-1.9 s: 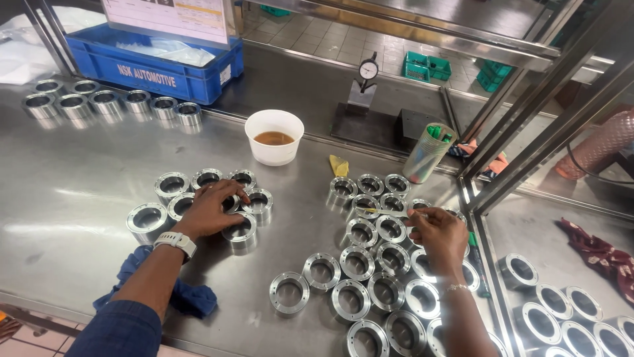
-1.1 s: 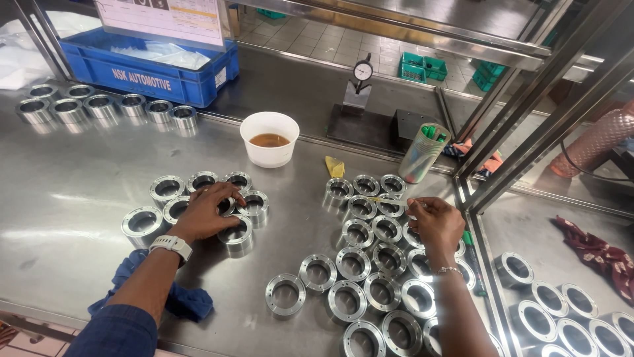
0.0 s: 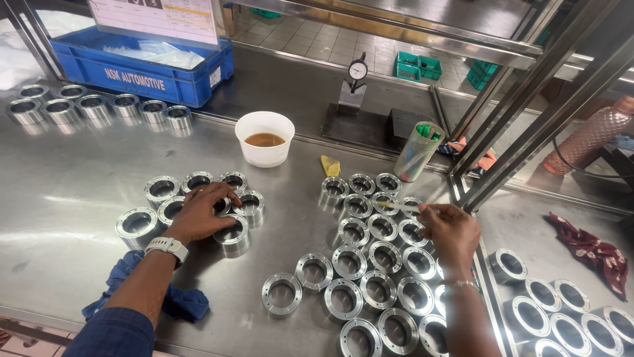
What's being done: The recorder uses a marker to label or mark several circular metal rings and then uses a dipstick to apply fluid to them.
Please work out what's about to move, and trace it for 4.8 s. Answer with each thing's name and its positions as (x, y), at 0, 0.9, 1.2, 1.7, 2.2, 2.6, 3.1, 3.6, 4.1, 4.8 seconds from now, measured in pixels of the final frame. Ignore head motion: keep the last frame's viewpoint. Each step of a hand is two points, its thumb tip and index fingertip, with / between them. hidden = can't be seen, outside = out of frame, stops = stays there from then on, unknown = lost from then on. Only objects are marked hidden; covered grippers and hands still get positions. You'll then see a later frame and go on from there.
thin dipstick: (400, 207) (379, 192) (397, 188) (399, 193) (387, 179) (381, 201) (374, 228) (373, 228) (397, 235) (387, 247)
right hand: (420, 207)/(426, 208) (401, 191)/(406, 193) (413, 187)/(417, 188) (415, 186)/(421, 188) (397, 175)/(403, 177) (406, 203)/(408, 204) (399, 228)/(403, 229) (398, 228)/(401, 229) (423, 237)/(428, 235) (415, 248)/(418, 246)

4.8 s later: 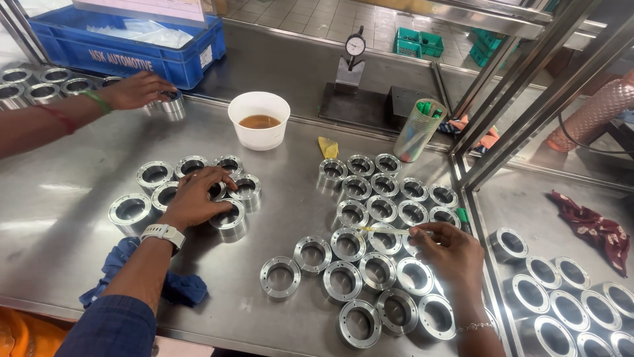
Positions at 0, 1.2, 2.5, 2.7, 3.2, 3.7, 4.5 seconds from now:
thin dipstick: (386, 230) (441, 240) (410, 180) (421, 183) (421, 183) (419, 198) (409, 174)
steel ring: (361, 166) (344, 171) (239, 159) stops
steel ring: (333, 171) (341, 194) (241, 183) stops
steel ring: (357, 187) (332, 220) (243, 214) stops
left hand: (229, 209)/(233, 189) (328, 218)/(333, 195) (235, 213)/(229, 196) stops
right hand: (415, 231)/(418, 229) (477, 250)/(479, 246) (433, 180)/(435, 181) (444, 181)/(445, 184) (444, 183)/(446, 184) (446, 199)/(447, 200) (437, 171)/(438, 174)

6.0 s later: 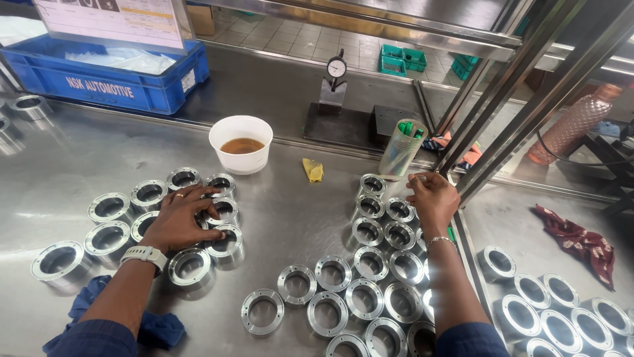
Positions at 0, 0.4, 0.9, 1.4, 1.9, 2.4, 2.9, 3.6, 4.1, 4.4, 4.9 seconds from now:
thin dipstick: (390, 178) (388, 179) (417, 203) (414, 212) (421, 204) (423, 203) (437, 224) (449, 209) (442, 211) (462, 222) (459, 229)
right hand: (411, 175)/(415, 177) (407, 175)/(411, 178) (442, 203)/(443, 205) (437, 211)/(440, 212) (449, 204)/(451, 206) (451, 204)/(454, 206) (460, 223)/(462, 224) (474, 211)/(476, 213) (467, 211)/(467, 212) (485, 223)/(487, 223) (486, 230)/(488, 232)

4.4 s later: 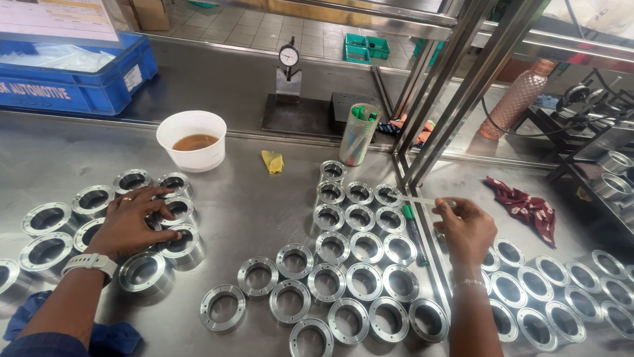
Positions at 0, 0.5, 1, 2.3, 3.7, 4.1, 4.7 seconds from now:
thin dipstick: (418, 200) (416, 207) (421, 195) (423, 189) (440, 212) (345, 179) (213, 133)
steel ring: (332, 171) (332, 171) (332, 171) (339, 166) (321, 162) (272, 169) (185, 185)
steel ring: (330, 192) (330, 192) (330, 192) hidden (289, 181) (231, 187) (154, 198)
steel ring: (387, 194) (387, 194) (387, 194) (387, 194) (347, 187) (294, 196) (197, 214)
left hand: (176, 239)/(165, 224) (177, 238)/(166, 223) (178, 238)/(166, 224) (343, 193)/(352, 176) (345, 188)/(332, 175) (288, 199)/(282, 181) (194, 217)/(192, 196)
right hand: (438, 199)/(440, 199) (440, 206)/(442, 208) (444, 193)/(445, 196) (444, 186)/(446, 187) (461, 222)/(466, 216) (406, 193)/(411, 185) (223, 127)/(230, 126)

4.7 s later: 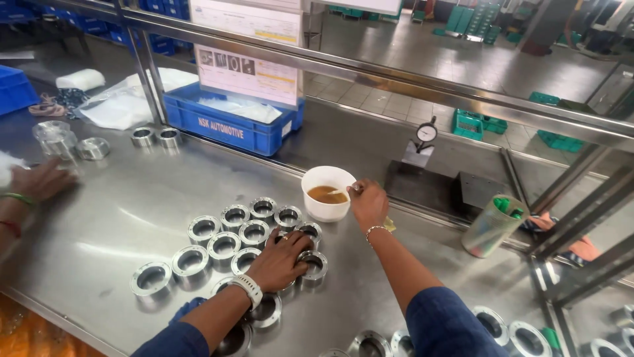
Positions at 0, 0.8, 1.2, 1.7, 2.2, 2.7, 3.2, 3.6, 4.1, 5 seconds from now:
thin dipstick: (339, 190) (342, 187) (366, 186) (538, 330) (486, 318) (478, 319) (509, 327) (507, 330) (519, 338) (500, 344)
steel ring: outside outside outside outside outside outside outside outside (350, 340) hidden
steel ring: (358, 339) (358, 339) (358, 339) (358, 339) (358, 339) (358, 339) (358, 339) (358, 339) (368, 310) (390, 285)
steel ring: (421, 352) (421, 352) (421, 352) (421, 352) (421, 352) (421, 352) (421, 352) (421, 352) (422, 335) (420, 320)
steel ring: outside outside outside outside outside outside outside outside outside (377, 317)
left hand: (307, 266)/(309, 245) (304, 252)/(307, 231) (305, 251)/(306, 230) (294, 249)/(303, 229) (291, 249)/(300, 227) (294, 252)/(301, 228) (294, 253)/(301, 227) (356, 346)/(353, 303) outside/(393, 301) (385, 319)/(407, 273)
right hand: (350, 188)/(355, 188) (350, 185)/(355, 186) (386, 188)/(387, 189) (584, 356)/(573, 354) (523, 332)/(519, 331) (517, 333)/(513, 332) (548, 343)/(545, 341) (548, 344)/(545, 344) outside/(558, 354) outside

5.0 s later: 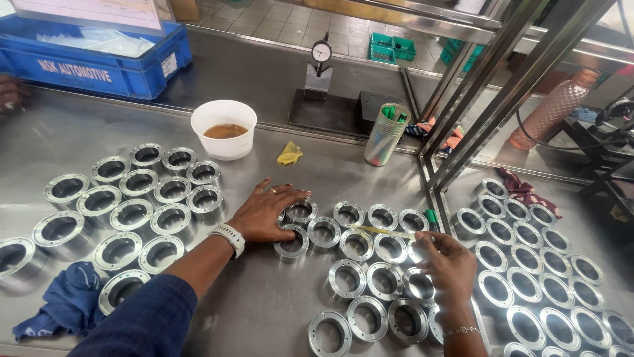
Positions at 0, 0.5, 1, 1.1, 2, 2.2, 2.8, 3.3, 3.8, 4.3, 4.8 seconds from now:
thin dipstick: (386, 232) (377, 237) (372, 234) (368, 228) (350, 241) (351, 242) (356, 229) (345, 218) (344, 218) (342, 201) (332, 201)
left hand: (292, 239)/(308, 194) (294, 239)/(305, 192) (294, 238)/(299, 191) (298, 240)/(293, 192) (296, 258)/(275, 194) (297, 258)/(276, 194) (297, 260)/(277, 196) (297, 260)/(277, 196) (297, 261)/(277, 197) (296, 261)/(275, 196) (296, 261)/(269, 190)
right hand: (419, 235)/(420, 236) (409, 238)/(410, 238) (404, 236)/(405, 236) (397, 230)/(398, 230) (384, 239)/(384, 238) (381, 241)/(383, 240) (387, 227)/(387, 228) (375, 216)/(375, 217) (373, 215)/(375, 215) (369, 199)/(371, 200) (359, 199)/(361, 199)

